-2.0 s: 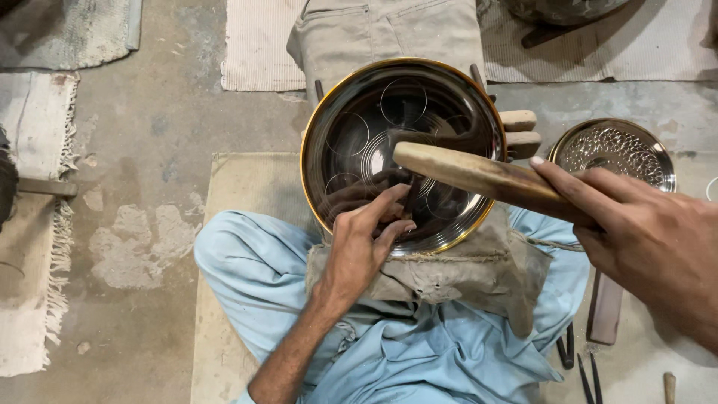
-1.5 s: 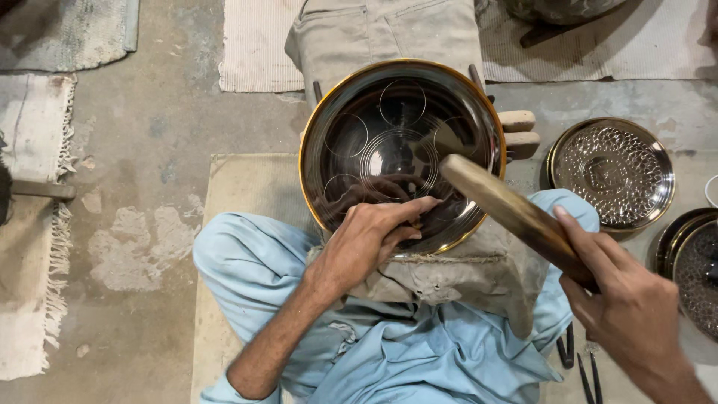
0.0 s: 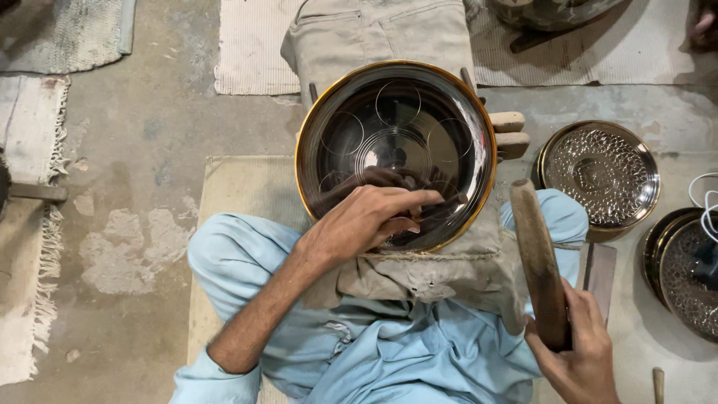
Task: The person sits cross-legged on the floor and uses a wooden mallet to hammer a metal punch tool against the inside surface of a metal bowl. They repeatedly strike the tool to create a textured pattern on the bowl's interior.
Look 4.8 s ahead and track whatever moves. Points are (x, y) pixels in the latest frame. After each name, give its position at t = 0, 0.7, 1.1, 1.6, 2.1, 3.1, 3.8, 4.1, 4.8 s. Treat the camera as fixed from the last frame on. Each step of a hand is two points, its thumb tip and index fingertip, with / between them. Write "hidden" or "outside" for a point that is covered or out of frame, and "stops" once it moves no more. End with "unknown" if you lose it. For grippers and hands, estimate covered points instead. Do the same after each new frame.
wooden mallet stick: (540, 265) (536, 257) (558, 228) (510, 146) (484, 135) (532, 119) (560, 155) (514, 212) (549, 268)
metal punch tool: (438, 210) (434, 216) (418, 199) (400, 190) (383, 192) (403, 190) (422, 196) (423, 206) (437, 222)
left hand: (417, 231)/(439, 194) (412, 230)/(438, 198) (406, 221)/(415, 183) (401, 216)/(392, 177) (399, 213)/(378, 176) (405, 216)/(397, 178) (411, 222)/(418, 182) (413, 226)/(430, 188) (405, 238)/(440, 205)
right hand: (529, 325)/(558, 278) (533, 307)/(564, 266) (551, 267)/(561, 194) (559, 226)/(548, 138) (562, 182)/(546, 117) (587, 187)/(585, 106) (557, 230)/(583, 156) (561, 268)/(556, 210) (540, 305)/(556, 247)

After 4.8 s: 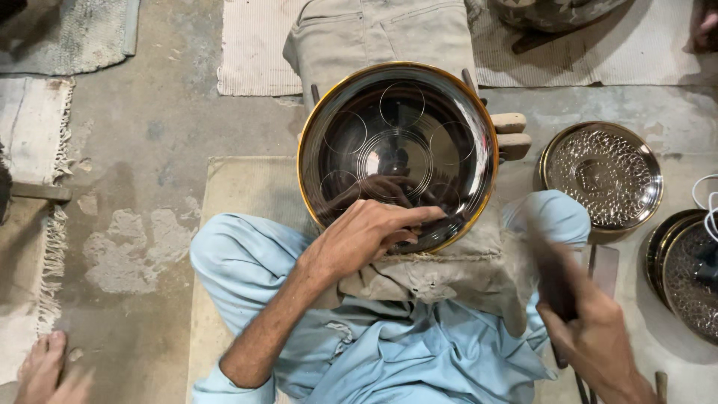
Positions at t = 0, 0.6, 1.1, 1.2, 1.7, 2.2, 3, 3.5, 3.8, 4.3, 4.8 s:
wooden mallet stick: (550, 269) (541, 259) (534, 284) (535, 299) (581, 281) (565, 266) (528, 118) (498, 114) (480, 143) (447, 152) (468, 146)
metal punch tool: (438, 223) (433, 211) (447, 231) (449, 231) (452, 231) (440, 215) (397, 189) (387, 190) (377, 195) (380, 196) (394, 189)
left hand: (406, 239)/(440, 206) (414, 232)/(436, 192) (413, 241)/(452, 216) (414, 241)/(451, 217) (419, 233)/(456, 217) (403, 225)/(446, 197) (398, 212)/(388, 176) (394, 212)/(377, 178) (397, 210)/(376, 180) (395, 208)/(371, 178) (402, 209)/(387, 176)
right hand: (541, 306)/(557, 248) (532, 318)/(560, 267) (515, 328)/(551, 296) (509, 326)/(543, 301) (519, 315)/(558, 296) (533, 308)/(559, 280) (567, 190)/(572, 107) (560, 179)/(546, 97) (557, 183)/(524, 118) (552, 161)/(497, 110) (550, 166)/(518, 116)

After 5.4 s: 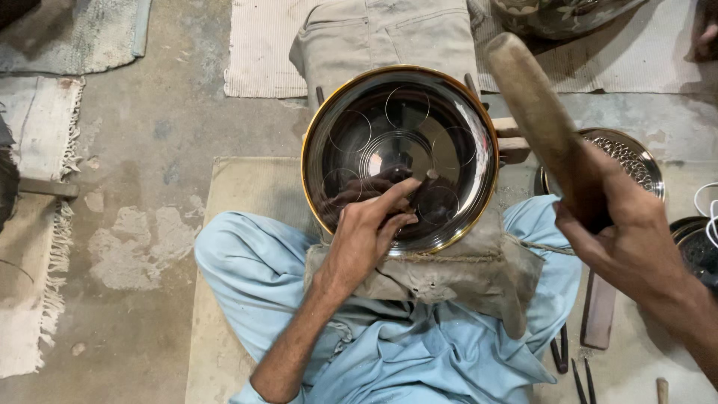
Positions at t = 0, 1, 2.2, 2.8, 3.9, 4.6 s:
wooden mallet stick: (550, 135) (564, 247) (543, 249) (576, 235) (494, 140) (461, 155)
metal punch tool: (418, 193) (431, 210) (430, 212) (430, 210) (400, 185) (379, 197)
left hand: (411, 217)/(415, 176) (417, 234)/(436, 193) (415, 229)/(443, 194) (411, 221)/(443, 190) (398, 205)/(394, 168) (388, 210)/(370, 174)
right hand: (558, 211)/(576, 139) (549, 279)/(565, 230) (522, 309)/(561, 272) (540, 284)/(578, 255) (574, 187)/(559, 126) (562, 175)/(493, 121)

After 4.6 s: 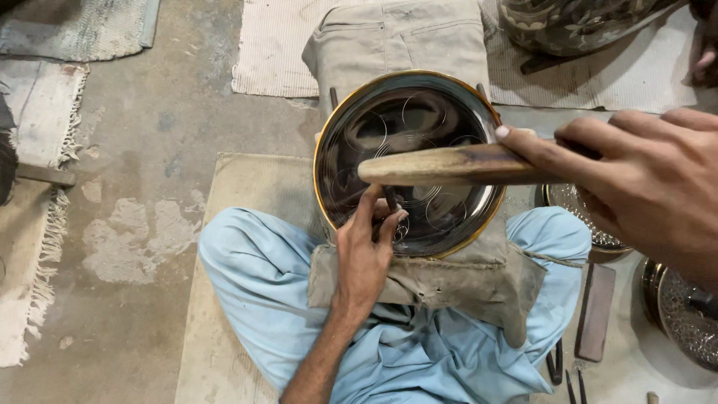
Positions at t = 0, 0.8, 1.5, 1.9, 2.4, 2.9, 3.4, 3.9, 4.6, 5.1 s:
wooden mallet stick: (477, 165) (462, 162) (456, 162) (457, 123) (481, 126) (513, 125) (532, 177) (542, 196) (540, 201) (532, 154)
metal punch tool: (390, 201) (380, 206) (388, 201) (393, 195) (400, 191) (414, 191) (410, 189) (446, 205) (446, 202) (421, 184)
left hand: (398, 215)/(383, 177) (400, 212)/(371, 189) (405, 209)/(384, 185) (405, 211)/(385, 180) (407, 210)/(393, 174) (413, 215)/(407, 177) (408, 207)/(407, 169) (425, 224)/(455, 190) (418, 217)/(450, 185) (409, 206)/(417, 166)
right hand: (574, 190)/(513, 134) (586, 178)/(510, 128) (562, 175)/(492, 127) (556, 176)/(522, 101) (561, 183)/(539, 104) (562, 192)/(560, 113) (586, 226)/(570, 164) (572, 244)/(580, 192) (564, 232)/(581, 196) (582, 192)/(583, 143)

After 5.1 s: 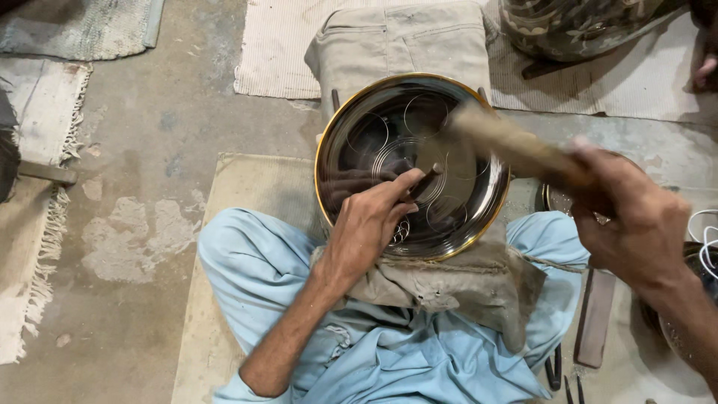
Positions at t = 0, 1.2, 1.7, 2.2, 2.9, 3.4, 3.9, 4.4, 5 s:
wooden mallet stick: (533, 157) (407, 130) (412, 131) (436, 158) (421, 128) (448, 129) (455, 155) (470, 152) (550, 176)
metal punch tool: (422, 185) (373, 194) (374, 195) (372, 199) (379, 191) (386, 193) (389, 192) (395, 188) (414, 181)
left hand: (410, 207)/(418, 167) (396, 204)/(370, 185) (396, 205)/(368, 184) (393, 202)/(366, 193) (399, 201)/(375, 177) (399, 207)/(380, 175) (402, 203)/(381, 175) (406, 204)/(387, 175) (408, 206)/(410, 158)
right hand: (582, 195)/(584, 147) (527, 164)/(470, 100) (542, 168)/(484, 107) (557, 159)/(483, 117) (545, 157)/(486, 112) (585, 146)/(519, 87) (556, 164)/(495, 122) (577, 162)/(514, 118) (551, 251)/(586, 204)

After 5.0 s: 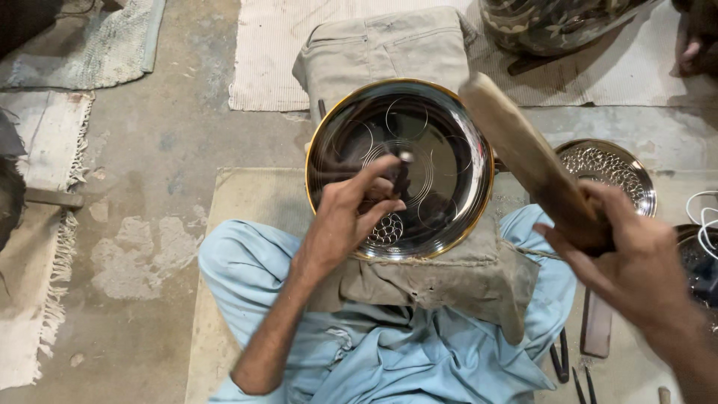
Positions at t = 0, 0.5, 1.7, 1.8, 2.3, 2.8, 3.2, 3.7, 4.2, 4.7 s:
wooden mallet stick: (536, 163) (527, 240) (502, 258) (519, 253) (551, 263) (528, 256) (561, 278) (572, 297) (527, 260) (561, 282)
metal punch tool: (401, 177) (441, 208) (438, 202) (430, 199) (433, 209) (433, 207) (443, 225) (445, 229) (433, 206) (435, 216)
left hand: (398, 203)/(395, 155) (411, 223)/(448, 196) (410, 218)/(439, 189) (410, 221)/(436, 183) (411, 217)/(442, 193) (413, 228)/(439, 190) (413, 231)/(451, 211) (413, 228)/(451, 215) (412, 227)/(436, 191) (413, 231)/(442, 198)
right hand: (544, 237)/(575, 187) (511, 306)/(541, 273) (502, 316)/(522, 283) (514, 312)/(538, 278) (523, 303)/(561, 277) (520, 322)/(551, 277) (505, 320)/(545, 300) (510, 321)/(551, 307) (516, 315)/(546, 282) (519, 307)/(558, 282)

